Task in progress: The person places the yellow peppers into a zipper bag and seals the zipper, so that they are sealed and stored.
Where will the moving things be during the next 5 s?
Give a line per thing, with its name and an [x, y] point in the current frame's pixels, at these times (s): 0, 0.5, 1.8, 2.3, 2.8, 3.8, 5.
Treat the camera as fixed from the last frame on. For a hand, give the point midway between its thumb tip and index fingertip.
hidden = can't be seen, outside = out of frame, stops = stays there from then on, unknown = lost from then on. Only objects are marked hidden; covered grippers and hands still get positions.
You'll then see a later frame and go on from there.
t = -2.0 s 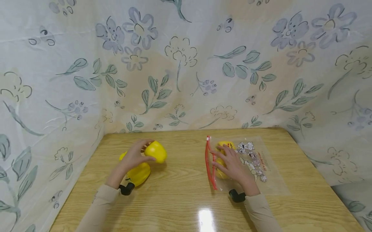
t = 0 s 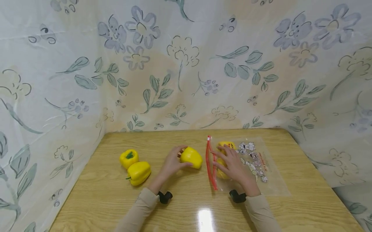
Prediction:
yellow bell pepper: [191, 158] [198, 158] [208, 158] [211, 160] [212, 161] [211, 166] [220, 170]
left hand: [191, 156] [198, 156] [206, 156] [207, 159] [209, 161] [208, 164] [212, 166]

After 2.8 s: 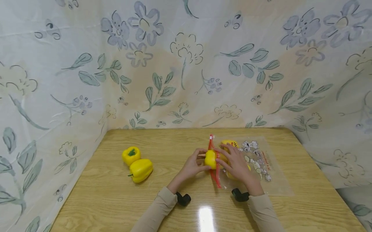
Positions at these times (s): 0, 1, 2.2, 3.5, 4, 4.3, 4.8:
yellow bell pepper: [214, 160] [213, 165] [223, 170] [229, 174] stops
left hand: [211, 160] [210, 163] [214, 166] [220, 168] stops

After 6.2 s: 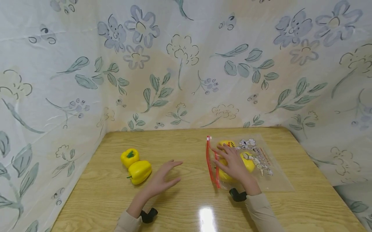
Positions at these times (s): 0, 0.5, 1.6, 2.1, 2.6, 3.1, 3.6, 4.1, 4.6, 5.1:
yellow bell pepper: [140, 172] [140, 172] [141, 171] [142, 172] [148, 173] [159, 173] [166, 173] [174, 171] [183, 169] [192, 167]
left hand: [182, 172] [169, 172] [139, 174] [140, 175] [146, 176] [157, 176] [164, 176] [173, 174] [182, 172] [190, 169]

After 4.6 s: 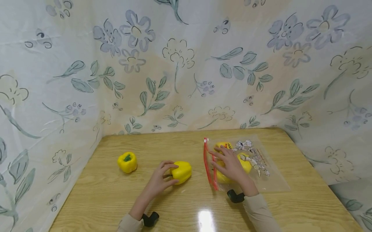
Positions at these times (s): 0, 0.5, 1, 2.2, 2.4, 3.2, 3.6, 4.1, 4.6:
yellow bell pepper: [181, 172] [189, 169] [197, 166] [205, 160] [206, 160] [209, 159] [211, 158] [213, 157] [215, 157]
left hand: [179, 175] [188, 172] [195, 169] [204, 162] [206, 161] [207, 157] [207, 156] [205, 154] [207, 153]

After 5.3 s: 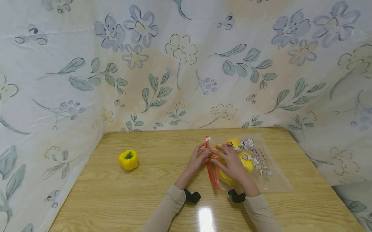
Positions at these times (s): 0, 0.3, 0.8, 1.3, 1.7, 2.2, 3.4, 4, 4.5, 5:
left hand: [208, 147] [209, 146] [208, 146] [204, 148] [200, 150] [194, 156] [174, 162] [156, 161] [143, 159] [134, 158]

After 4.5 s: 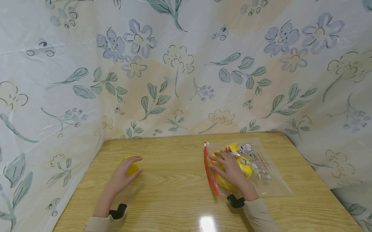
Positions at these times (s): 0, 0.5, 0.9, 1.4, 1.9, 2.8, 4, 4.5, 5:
yellow bell pepper: [130, 167] [130, 167] [129, 167] [128, 167] [128, 167] [138, 166] [161, 163] [169, 164] [176, 166]
left hand: [143, 165] [134, 165] [132, 165] [132, 164] [131, 167] [138, 166] [159, 164] [166, 165] [174, 167]

